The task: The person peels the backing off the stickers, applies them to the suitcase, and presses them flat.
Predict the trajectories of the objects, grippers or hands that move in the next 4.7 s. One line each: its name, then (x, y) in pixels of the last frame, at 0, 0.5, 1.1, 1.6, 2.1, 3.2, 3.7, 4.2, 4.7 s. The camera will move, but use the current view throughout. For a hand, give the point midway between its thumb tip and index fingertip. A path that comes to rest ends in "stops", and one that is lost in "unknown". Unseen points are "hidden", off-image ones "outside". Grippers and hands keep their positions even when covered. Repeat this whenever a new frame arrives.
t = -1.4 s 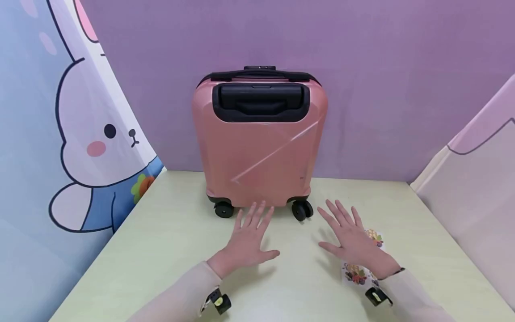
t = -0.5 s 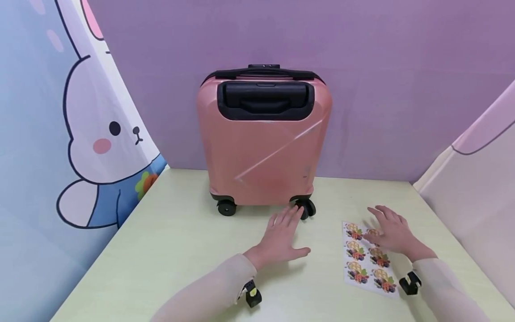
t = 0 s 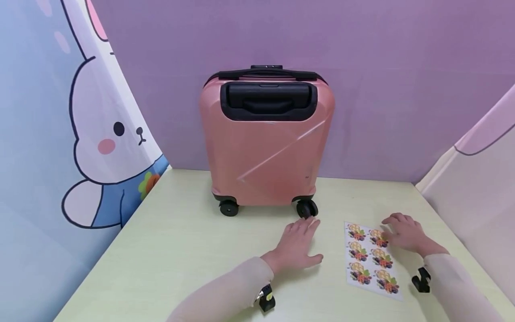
white sheet of fruit stickers: (371, 257) (371, 257) (371, 257) (371, 255) (362, 253) (321, 261) (303, 262) (296, 257) (294, 257)
fruit sticker: (379, 238) (379, 238) (378, 238) (378, 236) (374, 235) (331, 232) (317, 233) (309, 231) (306, 232)
left hand: (320, 238) (334, 249) (350, 253) (349, 247) (352, 240) (325, 216) (313, 223) (309, 225) (304, 226)
right hand: (381, 229) (383, 235) (384, 236) (382, 232) (378, 232) (338, 220) (323, 222) (317, 223) (312, 223)

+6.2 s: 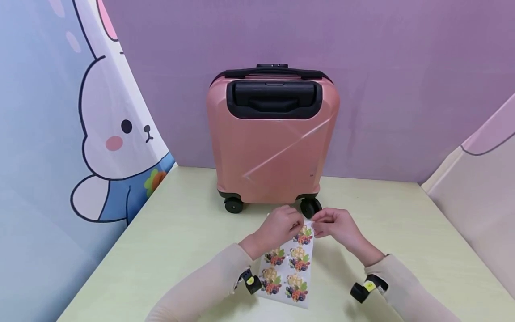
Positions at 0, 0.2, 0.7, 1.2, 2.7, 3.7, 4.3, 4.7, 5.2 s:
fruit sticker: (303, 234) (302, 235) (301, 237) (302, 238) (298, 234) (290, 227) (283, 218) (279, 213) (276, 209)
left hand: (301, 226) (300, 227) (299, 229) (300, 230) (290, 223) (281, 215) (273, 207) (270, 203) (266, 200)
right hand: (312, 224) (310, 225) (309, 227) (309, 227) (307, 226) (313, 231) (315, 230) (308, 225) (297, 220)

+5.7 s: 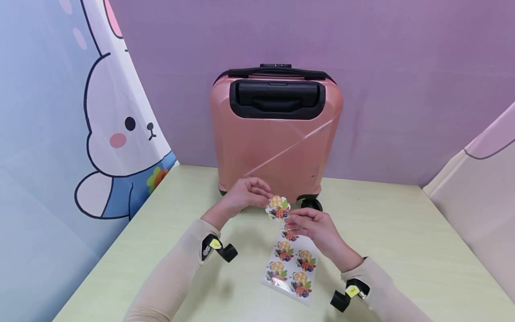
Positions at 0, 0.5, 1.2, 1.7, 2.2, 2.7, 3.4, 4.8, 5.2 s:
fruit sticker: (278, 208) (279, 208) (276, 203) (273, 193) (269, 178) (263, 165) (254, 150) (243, 132) (242, 131)
left hand: (268, 198) (268, 198) (266, 192) (263, 180) (259, 166) (252, 155) (241, 140) (230, 125) (229, 125)
right hand: (289, 216) (288, 216) (284, 211) (282, 199) (278, 186) (271, 172) (261, 159) (254, 144) (252, 144)

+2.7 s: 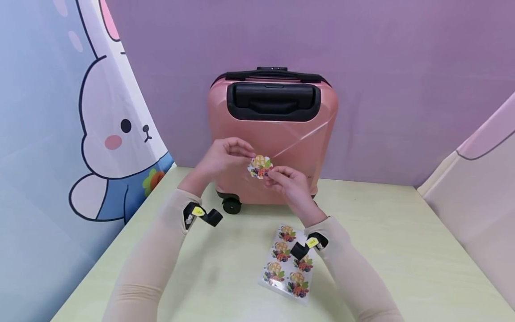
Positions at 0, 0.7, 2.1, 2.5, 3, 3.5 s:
fruit sticker: (260, 166) (251, 151) (241, 134) stops
left hand: (249, 156) (238, 142) (227, 126) stops
right hand: (269, 173) (258, 160) (252, 145) stops

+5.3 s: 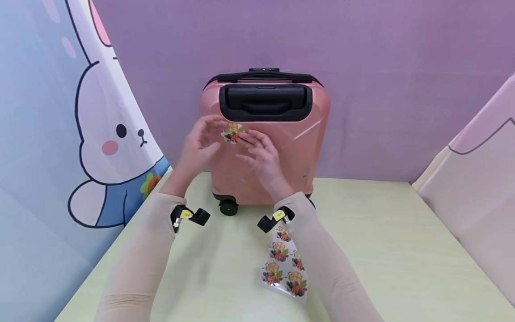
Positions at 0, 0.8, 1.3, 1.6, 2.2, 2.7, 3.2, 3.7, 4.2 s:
left hand: (219, 130) (223, 127) (211, 129) (207, 136) (225, 165) (240, 185) (251, 203) (263, 220) (275, 230)
right hand: (247, 138) (249, 136) (259, 140) (263, 151) (276, 182) (286, 199) (297, 216) (301, 230) (301, 241)

